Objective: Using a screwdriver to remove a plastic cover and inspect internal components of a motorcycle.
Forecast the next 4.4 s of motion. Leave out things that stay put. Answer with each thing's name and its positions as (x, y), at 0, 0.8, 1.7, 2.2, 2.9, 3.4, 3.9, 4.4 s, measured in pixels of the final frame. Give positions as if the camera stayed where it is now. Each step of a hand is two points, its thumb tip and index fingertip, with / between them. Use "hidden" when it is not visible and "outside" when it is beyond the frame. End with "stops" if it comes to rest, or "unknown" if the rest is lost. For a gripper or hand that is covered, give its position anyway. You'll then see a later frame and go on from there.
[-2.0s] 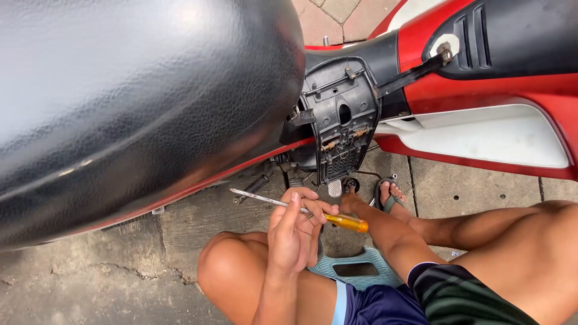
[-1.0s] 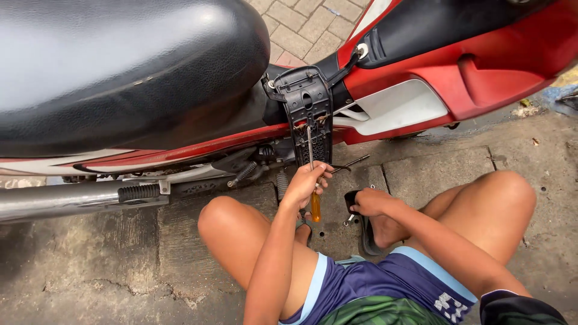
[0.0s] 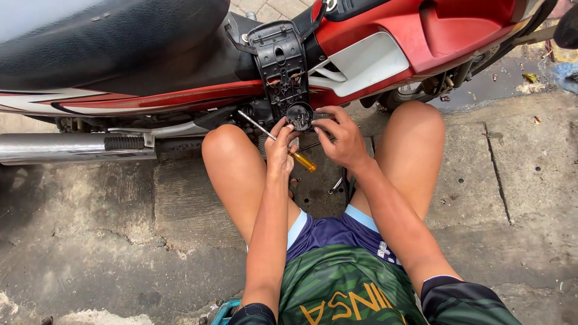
yellow-handled screwdriver: (278, 142) (296, 133) (295, 135) (295, 136) (296, 136) (300, 137) (306, 140) (304, 141)
small round black cup of screws: (299, 116) (315, 114) (316, 121) (318, 121) (323, 119) (327, 118) (332, 126) (330, 128)
left hand: (293, 126)/(287, 118) (315, 127)/(309, 113) (312, 130)/(308, 116) (312, 131)/(308, 117) (316, 131)/(308, 116) (319, 134)/(313, 117) (324, 137)/(320, 121) (325, 137)/(321, 123)
right hand: (318, 126)/(314, 123) (323, 123)/(321, 120) (335, 126)/(322, 127) (335, 132)/(325, 127) (328, 134)/(326, 130) (332, 132)/(332, 132) (329, 138)/(330, 135) (331, 137)/(332, 136)

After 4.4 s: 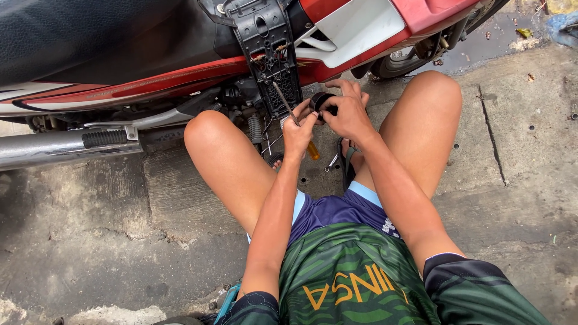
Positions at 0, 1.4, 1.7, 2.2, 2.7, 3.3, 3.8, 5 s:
yellow-handled screwdriver: (295, 121) (304, 119) (307, 121) (299, 122) (293, 127) (285, 133) (285, 135) (280, 132)
small round black cup of screws: (322, 104) (327, 106) (327, 110) (325, 110) (319, 118) (313, 124) (309, 122) (311, 119)
left hand: (317, 115)/(311, 99) (319, 115)/(313, 101) (324, 119)/(318, 105) (319, 116)/(316, 108) (315, 123)/(312, 109) (307, 128)/(302, 115) (306, 132)/(299, 119) (297, 124)/(295, 117)
right hand: (323, 114)/(324, 113) (334, 113)/(332, 116) (334, 121)/(334, 121) (324, 120)/(327, 124) (322, 125)/(324, 124) (325, 131)/(320, 133) (316, 131)/(320, 129) (323, 117)/(323, 112)

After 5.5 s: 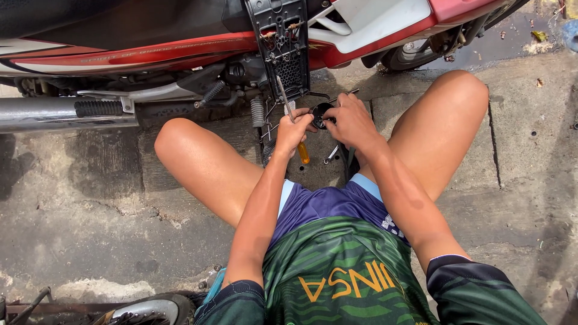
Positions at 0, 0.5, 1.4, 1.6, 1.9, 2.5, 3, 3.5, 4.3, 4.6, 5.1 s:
yellow-handled screwdriver: (293, 120) (294, 121) (285, 120) (281, 118) (281, 119) (275, 113) (265, 105) (271, 104) (281, 100) (289, 106) (316, 120)
small round black cup of screws: (322, 115) (316, 116) (314, 114) (310, 113) (309, 114) (340, 115) (335, 133) (312, 133) stops
left hand: (312, 117)/(309, 110) (315, 121)/(311, 113) (303, 113)/(302, 109) (299, 112)/(298, 108) (299, 113)/(299, 108) (288, 103)/(297, 102) (280, 93)/(291, 92) (286, 94)/(296, 91) (294, 88)/(302, 92) (305, 92)/(310, 101) (329, 113)/(329, 115)
right hand: (327, 122)/(326, 119) (322, 125)/(325, 120) (338, 97)/(336, 94) (368, 82)/(360, 75) (319, 108)/(328, 108) (351, 115)/(360, 126) (344, 131)/(354, 137) (324, 158)/(326, 162) (345, 120)/(339, 121) (350, 125)/(339, 125) (333, 123)/(325, 131)

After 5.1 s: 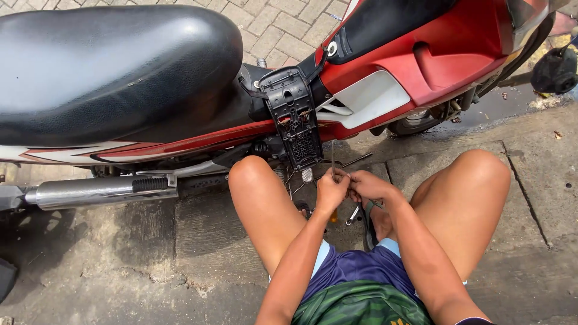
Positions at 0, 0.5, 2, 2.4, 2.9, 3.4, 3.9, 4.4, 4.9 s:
yellow-handled screwdriver: (333, 182) (321, 174) (300, 169) (267, 118) (270, 131) (301, 145) (284, 142) (275, 133) (269, 148)
black plastic cover with metal brackets: (293, 115) (293, 115) (293, 115) (293, 111) (296, 117) (328, 122) (313, 121) (300, 115) (291, 122)
small metal screw: hidden hidden (328, 157) (360, 158) (344, 156) (359, 156) (368, 152) (366, 150) (363, 152)
left hand: (345, 176)/(345, 177) (338, 163)/(338, 157) (315, 152)/(320, 156) (271, 107)/(265, 101) (281, 116)/(275, 114) (314, 132)/(312, 131) (295, 125)/(293, 123) (282, 114)/(280, 111) (273, 129)/(275, 130)
right hand: (350, 184)/(344, 192) (342, 159)/(331, 148) (333, 153)/(330, 153) (362, 155)/(357, 159) (347, 155)/(343, 157) (363, 152)/(359, 153) (371, 148)/(368, 148) (371, 146)/(369, 150) (366, 148)/(363, 149)

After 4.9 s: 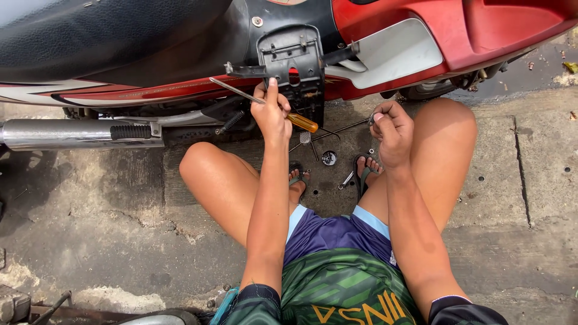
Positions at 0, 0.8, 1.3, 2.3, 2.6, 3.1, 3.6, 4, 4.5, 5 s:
yellow-handled screwdriver: (265, 104) (270, 142) (285, 152) (255, 131) (277, 109) (276, 107) (272, 98) (275, 90) (293, 87) (292, 89)
black plastic cover with metal brackets: (293, 74) (297, 101) (320, 117) (328, 118) (331, 117) (336, 117) (332, 119) (334, 118) (341, 114) (344, 107)
small metal screw: (372, 119) (395, 120) hidden hidden hidden hidden hidden hidden (325, 111) (323, 104)
left hand: (272, 81)/(273, 83) (278, 123)/(276, 117) (301, 139)/(302, 132) (274, 114)/(281, 110) (310, 107)/(308, 94) (308, 102)/(304, 91) (307, 103)/(308, 95) (316, 97)/(315, 87) (324, 104)/(329, 94) (316, 102)/(321, 94)
right hand: (377, 115)/(373, 115) (399, 118)/(399, 118) (333, 125)/(332, 123) (330, 100)/(327, 95) (334, 99)/(331, 96) (338, 105)/(335, 102) (334, 97)/(329, 95) (333, 88)/(330, 84) (330, 117)/(323, 116) (326, 108)/(320, 110)

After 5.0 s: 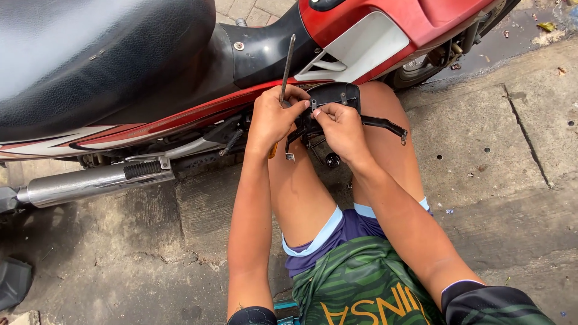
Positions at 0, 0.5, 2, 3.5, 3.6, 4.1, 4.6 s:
yellow-handled screwdriver: (282, 97) (296, 98) (287, 108) (291, 114) (292, 115) (296, 116) (298, 112)
black plastic cover with metal brackets: (332, 104) (332, 102) (330, 105) (316, 123) stops
right hand: (317, 110)/(312, 113) (318, 108)/(313, 111) (316, 108)/(309, 113) (328, 110)/(321, 102) (326, 112)/(321, 107) stops

